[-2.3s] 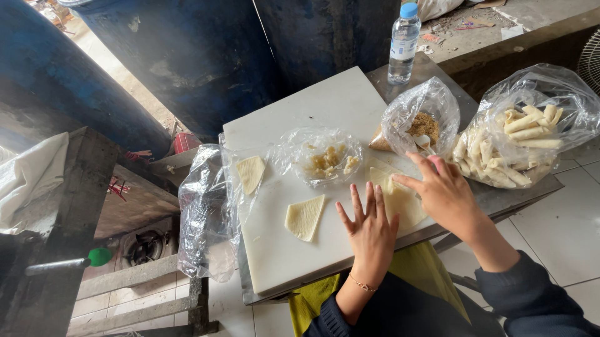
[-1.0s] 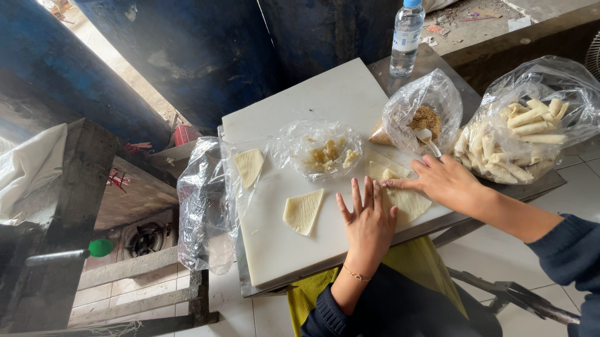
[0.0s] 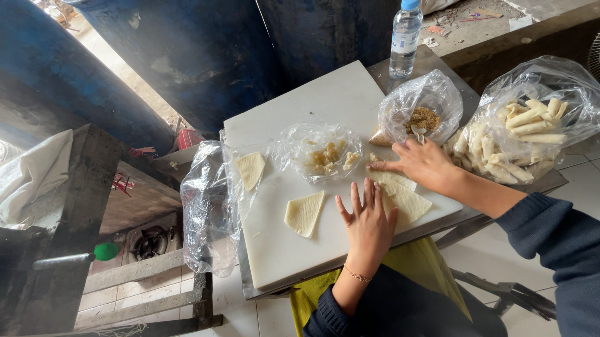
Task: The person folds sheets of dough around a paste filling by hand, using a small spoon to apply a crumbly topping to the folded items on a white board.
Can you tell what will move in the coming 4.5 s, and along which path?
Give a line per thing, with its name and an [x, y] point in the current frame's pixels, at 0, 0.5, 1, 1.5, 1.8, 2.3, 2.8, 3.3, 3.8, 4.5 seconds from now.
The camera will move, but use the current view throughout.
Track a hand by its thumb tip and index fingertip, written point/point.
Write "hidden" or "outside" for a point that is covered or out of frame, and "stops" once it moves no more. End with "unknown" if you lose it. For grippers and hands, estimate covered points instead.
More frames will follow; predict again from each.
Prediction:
left hand: [395, 210]/[375, 185] [386, 194]/[371, 184] [364, 173]/[356, 162] [369, 182]/[360, 167] [369, 183]/[360, 169] [370, 182]/[354, 166] [369, 183]/[355, 168] [369, 183]/[356, 169] [368, 183]/[355, 170] [367, 183]/[357, 174]
right hand: [406, 160]/[368, 164] [403, 158]/[366, 159] [404, 155]/[365, 159] [403, 157]/[363, 155] [403, 151]/[365, 136] [391, 173]/[365, 159] [401, 156]/[372, 149] [405, 165]/[372, 166] [393, 148]/[365, 141] [390, 159]/[364, 153]

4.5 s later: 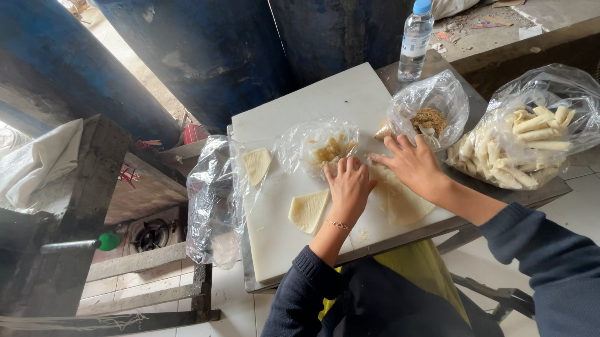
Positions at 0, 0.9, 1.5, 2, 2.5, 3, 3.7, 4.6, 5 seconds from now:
triangular dough sheet: [307, 211] [307, 211] [307, 203] [311, 205] [365, 198] [354, 189] stops
left hand: [374, 182]/[364, 173] [360, 192]/[349, 182] [315, 213]/[309, 213] [304, 202]/[300, 203] [362, 199]/[360, 195] [345, 192]/[339, 196] [350, 194]/[337, 193] [351, 199]/[345, 189] [351, 197]/[347, 193]
right hand: [398, 160]/[372, 153] [395, 161]/[392, 151] [394, 153]/[394, 144] [395, 168]/[393, 156] [380, 179]/[374, 170] [375, 175]/[374, 167] [367, 173]/[366, 165] [379, 181]/[349, 178] [373, 167]/[345, 170]

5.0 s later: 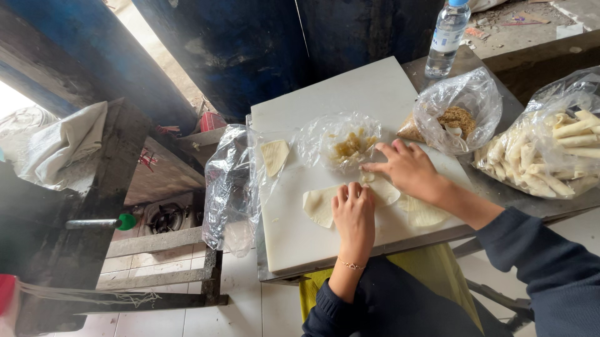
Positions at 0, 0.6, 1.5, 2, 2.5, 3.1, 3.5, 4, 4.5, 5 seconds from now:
triangular dough sheet: [320, 205] [320, 205] [320, 205] [320, 205] [321, 195] [356, 206] [376, 205] [361, 198] [377, 210] [382, 220]
left hand: [368, 194]/[365, 190] [367, 198]/[364, 194] [367, 199]/[364, 197] [367, 201]/[367, 198] [339, 218]/[330, 205] [359, 220]/[355, 216] [362, 212]/[359, 211] [379, 202]/[376, 194] [372, 232]/[367, 217] [377, 233]/[376, 228]
right hand: [393, 165]/[363, 167] [395, 178]/[363, 176] [408, 177]/[371, 182] [399, 161]/[366, 158] [412, 186]/[389, 170] [418, 198]/[393, 181] [427, 191]/[406, 174] [419, 188]/[402, 171] [399, 199]/[375, 186] [401, 201]/[374, 187]

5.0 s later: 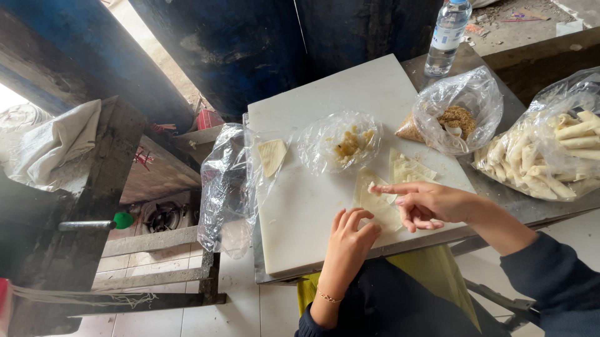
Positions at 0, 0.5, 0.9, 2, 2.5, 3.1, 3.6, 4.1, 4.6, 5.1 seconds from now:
left hand: [378, 235]/[376, 230] [375, 227]/[373, 219] [372, 221]/[372, 215] [371, 221]/[371, 216] [371, 221]/[370, 216] [369, 220]/[366, 215] [349, 225]/[346, 218] [223, 247]/[224, 241] [254, 207]/[257, 204] [267, 176]/[266, 173]
right hand: [402, 202]/[374, 188] [394, 216]/[372, 197] [404, 199]/[373, 186] [409, 181]/[376, 170] [396, 196]/[369, 185] [399, 195]/[364, 187] [410, 185]/[387, 175] [453, 158]/[450, 148] [440, 152]/[441, 146] [431, 161]/[428, 149]

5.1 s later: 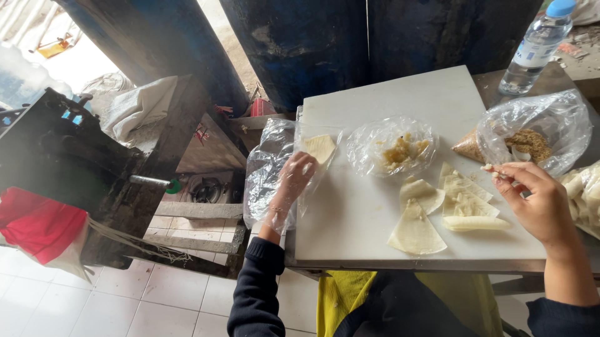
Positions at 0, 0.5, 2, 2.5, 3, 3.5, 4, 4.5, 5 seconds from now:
stack of dough sheets: [319, 148] [253, 195] [250, 250] [206, 307] [316, 229] [363, 197] [358, 200] stops
clear plastic bag: [278, 174] [245, 204] [306, 212] [278, 232] [270, 232] hidden hidden hidden hidden
triangular dough sheet: hidden hidden hidden hidden hidden hidden hidden [356, 184] [382, 212]
left hand: [314, 166]/[314, 162] [244, 178]/[247, 179] [248, 223]/[252, 218] [201, 261]/[186, 252] [320, 227]/[321, 213] [355, 217]/[350, 202] [350, 216]/[348, 211] [343, 193]/[343, 191] [361, 202]/[348, 177]
right hand: [496, 181]/[496, 167] [495, 183]/[492, 170] [483, 195]/[477, 183] [472, 198]/[465, 186] [477, 198]/[469, 185] [473, 200]/[466, 187] [471, 202]/[463, 188] [473, 204]/[464, 190] [474, 209]/[464, 195]

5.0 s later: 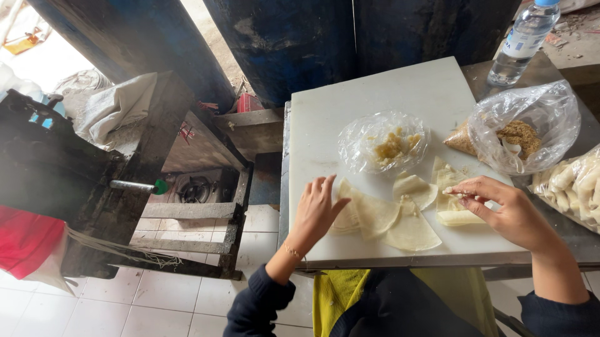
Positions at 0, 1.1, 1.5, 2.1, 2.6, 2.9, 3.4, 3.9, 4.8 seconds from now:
triangular dough sheet: [372, 213] [347, 215] [354, 194] [363, 187] stops
left hand: [351, 204]/[337, 179] [338, 202]/[338, 197] [354, 178]/[355, 178] [354, 164]/[369, 154] [353, 201]/[355, 185] [356, 206]/[358, 187] [356, 205]/[356, 189] [349, 205]/[353, 196] [315, 223]/[312, 219]
right hand: [463, 207]/[453, 193] [464, 209]/[452, 197] [463, 211]/[452, 198] [409, 196]/[387, 187] [393, 162]/[372, 152] [391, 168]/[367, 161] [389, 163]/[366, 153] [391, 162]/[354, 161] [378, 206]/[355, 189]

